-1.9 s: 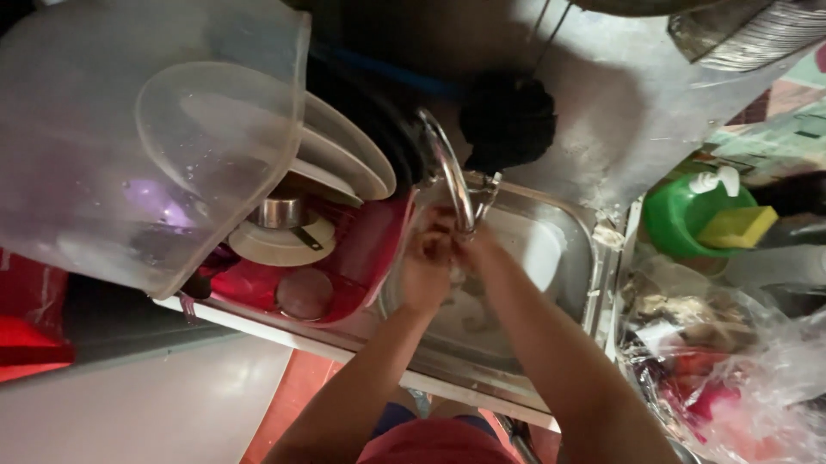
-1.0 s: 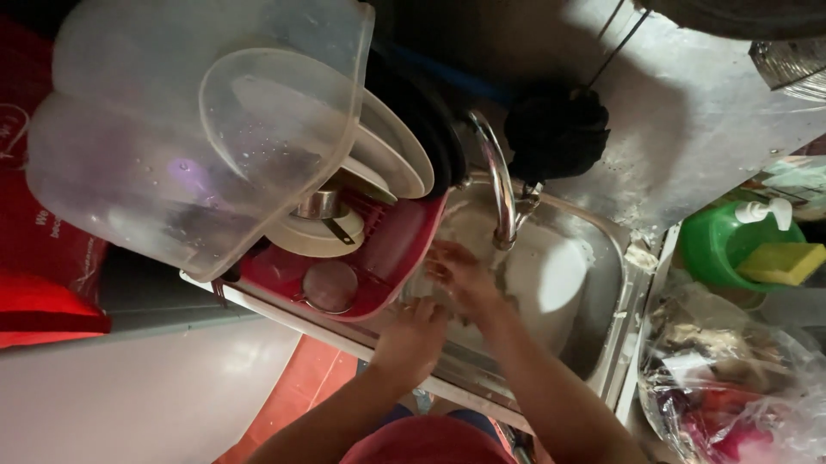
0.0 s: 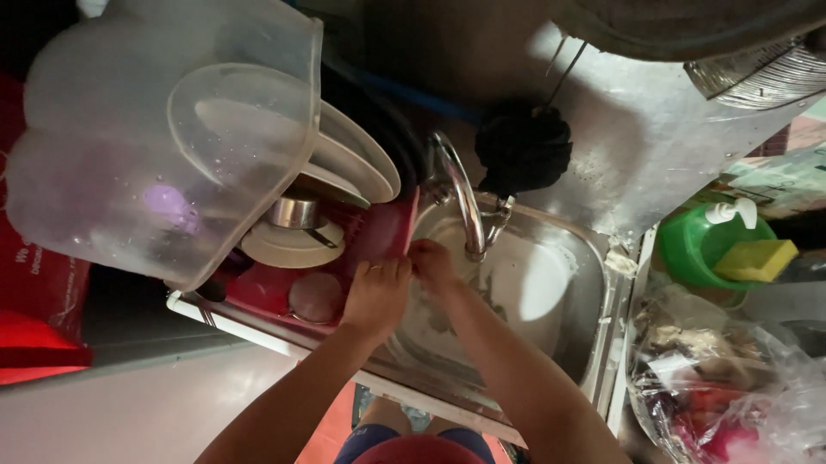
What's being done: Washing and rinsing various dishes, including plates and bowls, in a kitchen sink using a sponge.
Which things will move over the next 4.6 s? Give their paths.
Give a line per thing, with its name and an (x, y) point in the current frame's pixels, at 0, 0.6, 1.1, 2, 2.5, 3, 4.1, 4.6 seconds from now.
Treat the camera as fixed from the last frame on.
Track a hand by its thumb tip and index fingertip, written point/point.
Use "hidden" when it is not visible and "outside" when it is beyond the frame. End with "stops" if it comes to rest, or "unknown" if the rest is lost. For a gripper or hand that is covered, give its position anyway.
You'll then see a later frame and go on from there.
small steel bowl: hidden outside outside outside (466, 285) (485, 277) (474, 275) (474, 293)
left hand: (397, 274)/(403, 266) (444, 310)/(451, 296) (463, 303)/(460, 303) (462, 262)/(451, 232) (467, 259)/(461, 237) (470, 256)/(468, 248) (460, 256)/(447, 252) (466, 261)/(461, 283)
right hand: (410, 247)/(405, 248) (450, 299)/(449, 301) (575, 407)/(575, 392) outside (468, 281)/(467, 277) (519, 271)/(504, 289) (463, 255)/(462, 259) (461, 327)/(468, 317)

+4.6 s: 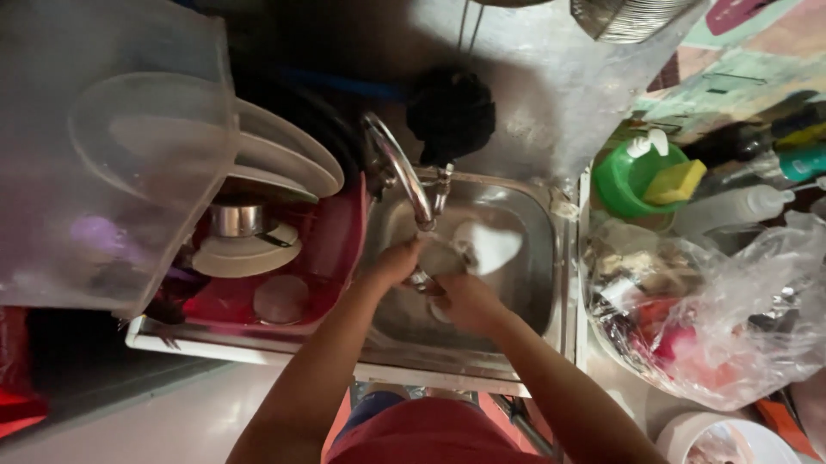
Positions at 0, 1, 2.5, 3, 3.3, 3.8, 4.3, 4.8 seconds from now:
small steel bowl: (436, 263) (430, 245) (417, 239) (406, 242) (326, 243) (236, 223) (221, 229) (221, 229)
round translucent plastic tub: (720, 443) (720, 443) (720, 443) (720, 443) (720, 443) (720, 443) (720, 443) outside
raw chicken: (720, 452) (720, 452) (720, 452) (720, 452) (720, 452) (720, 452) (720, 452) outside
left hand: (423, 234)/(423, 257) (404, 216)/(406, 224) (409, 235)/(407, 237) (394, 265)/(376, 236) (307, 294)/(298, 225) (228, 255)/(220, 196) (396, 250)/(398, 241) (438, 223)/(438, 237)
right hand: (430, 297)/(436, 286) (415, 272)/(417, 265) (565, 386)/(559, 377) (478, 344)/(466, 341) (476, 344)/(466, 339) (551, 369)/(540, 365) outside outside

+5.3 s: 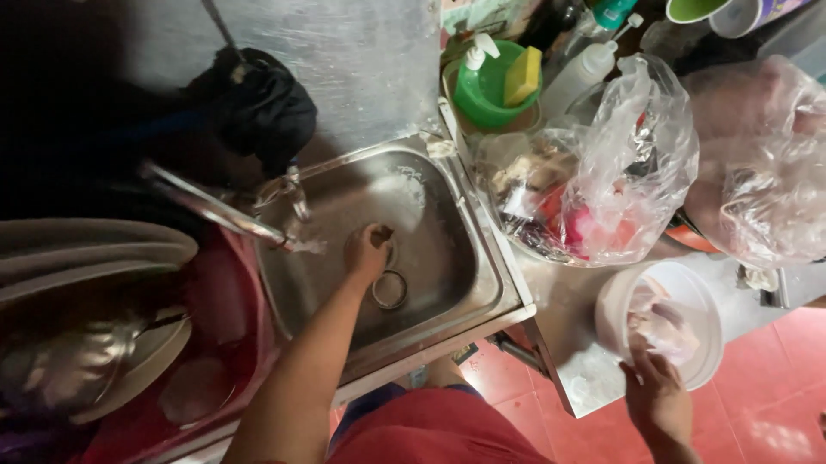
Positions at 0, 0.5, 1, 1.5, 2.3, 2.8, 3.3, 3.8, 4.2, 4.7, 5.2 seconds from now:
round translucent plastic tub: (661, 325) (630, 326) (630, 334) (628, 330) (504, 297) (356, 249) (321, 249) stops
raw chicken: (659, 322) (617, 322) (619, 332) (615, 330) (506, 301) (374, 254) (347, 258) (354, 260) (341, 252) (360, 254) (354, 253)
round metal sink strainer: (388, 289) (388, 289) (388, 289) (388, 289) (375, 252) hidden hidden hidden hidden hidden hidden
left hand: (386, 241)/(383, 233) (471, 194)/(474, 185) (653, 133)/(661, 135) (356, 221)/(358, 233) (380, 261)/(371, 254) (306, 244)/(296, 234) (332, 245)/(342, 232) (327, 236)/(334, 223) (336, 236)/(338, 230) (330, 233)/(335, 223) (332, 242)/(340, 233)
right hand: (623, 369)/(631, 337) (587, 380)/(589, 368) (644, 381)/(694, 382) (646, 381)/(628, 373) (555, 343)/(544, 351) (415, 264)/(423, 260) (347, 272)/(352, 222) (345, 275)/(348, 252) (336, 255)/(334, 223) (353, 215)/(368, 206) (358, 239)/(353, 239)

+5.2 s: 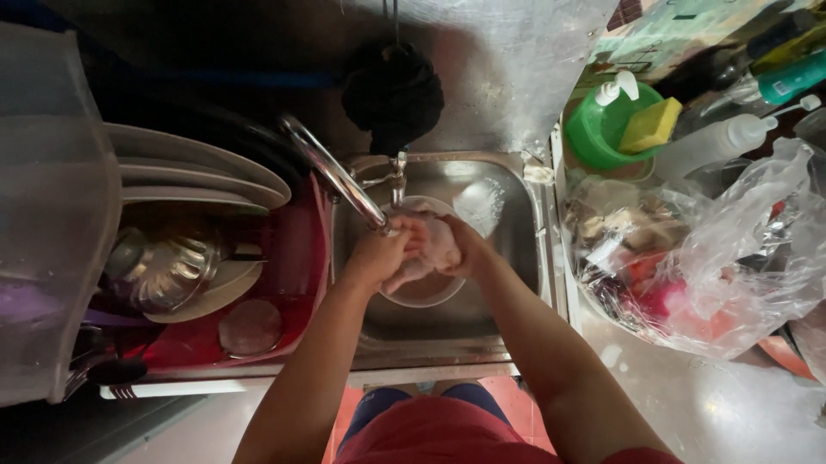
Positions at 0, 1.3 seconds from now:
right hand: (432, 234)/(426, 232) (423, 281)/(433, 273)

